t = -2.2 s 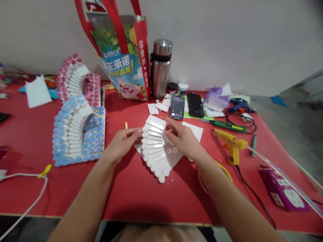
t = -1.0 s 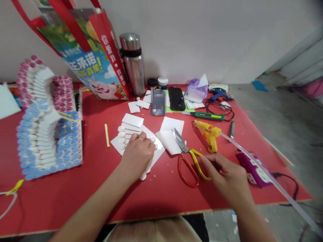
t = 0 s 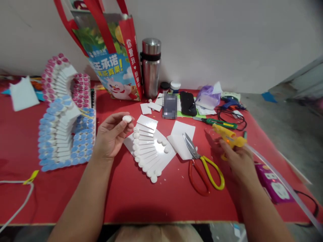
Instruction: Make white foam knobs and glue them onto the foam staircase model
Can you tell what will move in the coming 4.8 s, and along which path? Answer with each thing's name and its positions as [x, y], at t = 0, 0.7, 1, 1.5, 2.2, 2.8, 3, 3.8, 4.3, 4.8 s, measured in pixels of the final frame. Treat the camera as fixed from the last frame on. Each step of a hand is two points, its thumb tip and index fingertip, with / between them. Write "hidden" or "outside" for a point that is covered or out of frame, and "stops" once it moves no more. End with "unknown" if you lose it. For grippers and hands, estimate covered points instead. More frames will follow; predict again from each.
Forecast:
yellow hot glue gun: [230, 136] [234, 140] [231, 148] [240, 155] [234, 154] [242, 155] [243, 156] [218, 157] [215, 152] [215, 152]
round white foam knob: [127, 119] [178, 146] [175, 142] [198, 175] [185, 170] [177, 166] stops
round white foam knob: [164, 143] [164, 143] [164, 143] [164, 143] [164, 143] hidden hidden [174, 142] stops
left hand: [129, 122]/[127, 114] [179, 145]/[178, 140] [175, 143]/[174, 139] [202, 172]/[197, 169] [179, 172]/[183, 173] [164, 144]/[166, 147] [166, 144]/[166, 148] [173, 144]/[176, 138] stops
right hand: [219, 140]/[218, 143] [222, 145]/[211, 145] [219, 153]/[208, 159] [226, 159]/[217, 165] [222, 157]/[212, 162] [227, 158]/[217, 161] [230, 158]/[219, 160] [207, 162]/[205, 174] [203, 157]/[207, 173] [204, 157]/[209, 175]

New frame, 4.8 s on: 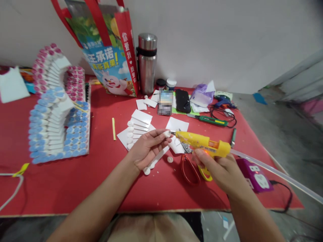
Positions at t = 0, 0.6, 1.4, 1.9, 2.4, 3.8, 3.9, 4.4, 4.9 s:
yellow hot glue gun: [203, 143] [204, 145] [213, 131] stops
round white foam knob: [167, 134] [166, 133] [148, 132] [149, 139] [157, 141] [131, 119] stops
left hand: [167, 136]/[167, 132] [166, 134]/[164, 131] [147, 136]/[148, 127] [151, 139]/[152, 134] [156, 141]/[156, 142] [133, 122]/[129, 116] [133, 122]/[129, 116] [133, 123]/[129, 117] [133, 122]/[126, 120]
right hand: [194, 149]/[198, 165] [195, 152]/[197, 166] [205, 134]/[211, 144] [207, 164]/[213, 157] [158, 143]/[160, 141] [135, 119]/[132, 119] [135, 118]/[133, 119] [136, 119]/[131, 118] [136, 119]/[130, 120]

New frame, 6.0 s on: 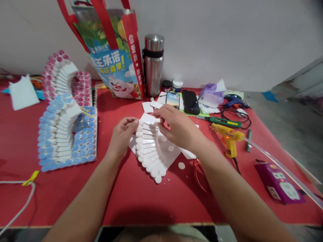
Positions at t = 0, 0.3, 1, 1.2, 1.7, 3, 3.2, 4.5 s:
yellow hot glue gun: [229, 134] [229, 134] [229, 134] [229, 134] [229, 134] [229, 134] [229, 134] [233, 121]
round white foam knob: [181, 165] [181, 165] [181, 165] [181, 165] [181, 165] [181, 165] [181, 165] [169, 131]
left hand: [139, 120]/[137, 122] [142, 121]/[138, 120] [141, 119]/[140, 121] [143, 121]/[140, 119] [137, 118]/[134, 115] [167, 139]/[170, 144] [170, 144]/[170, 148] [171, 135]/[171, 127]
right hand: [162, 123]/[152, 117] [176, 137]/[170, 130] [189, 146]/[184, 140] [191, 147]/[186, 141] [203, 158]/[197, 154] [235, 160]/[233, 161] [232, 155]/[236, 155] [222, 125]/[215, 129]

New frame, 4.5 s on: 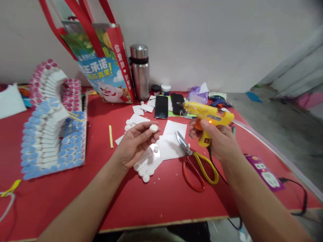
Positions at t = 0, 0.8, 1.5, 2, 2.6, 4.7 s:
yellow hot glue gun: [209, 115] [187, 128] [186, 129] [186, 129] [186, 129] [217, 134]
round white foam knob: [154, 128] [149, 124] [151, 126] [151, 125] [151, 125] [127, 109]
left hand: [155, 130]/[155, 124] [150, 126]/[148, 121] [153, 128]/[150, 122] [152, 128]/[151, 122] [152, 127]/[150, 122] [129, 112]/[128, 106]
right hand: [199, 119]/[195, 123] [182, 136]/[179, 147] [179, 137]/[180, 150] [180, 136]/[181, 151] [179, 137]/[183, 152] [230, 175]/[233, 165]

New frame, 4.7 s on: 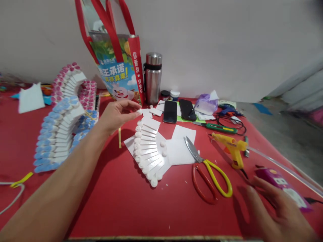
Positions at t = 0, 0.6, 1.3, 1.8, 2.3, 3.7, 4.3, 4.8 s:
round white foam knob: [140, 111] [141, 115] [141, 117] hidden hidden [143, 119] stops
left hand: [142, 114]/[140, 108] [144, 118]/[145, 113] [142, 119]/[147, 108] [142, 117]/[146, 110] [145, 119]/[145, 121] [143, 112]/[145, 119] [149, 116]/[146, 118] [139, 107]/[138, 108]
right hand: [247, 189]/[249, 179] [162, 120]/[156, 114] [145, 117]/[138, 116] [145, 117]/[140, 118] [144, 118]/[140, 119] [162, 114]/[161, 114] [181, 130]/[183, 133] [167, 156]/[163, 149]

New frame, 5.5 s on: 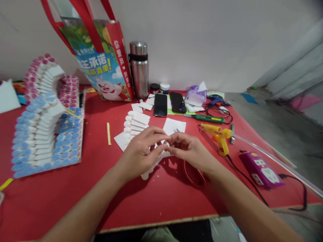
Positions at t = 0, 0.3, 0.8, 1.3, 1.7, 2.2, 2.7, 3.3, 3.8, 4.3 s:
yellow hot glue gun: [218, 132] [218, 132] [218, 132] [214, 124] [208, 112] [196, 129] [193, 132] stops
round white foam knob: [167, 145] [178, 168] [185, 169] [163, 136] [158, 132] stops
left hand: [166, 145]/[175, 141] [179, 172]/[188, 168] [193, 172]/[195, 174] [160, 138]/[168, 134] [159, 136]/[162, 130] [159, 136]/[158, 129] [159, 133]/[158, 129] stops
right hand: [167, 150]/[168, 146] [182, 163]/[183, 164] [219, 150]/[225, 150] unknown

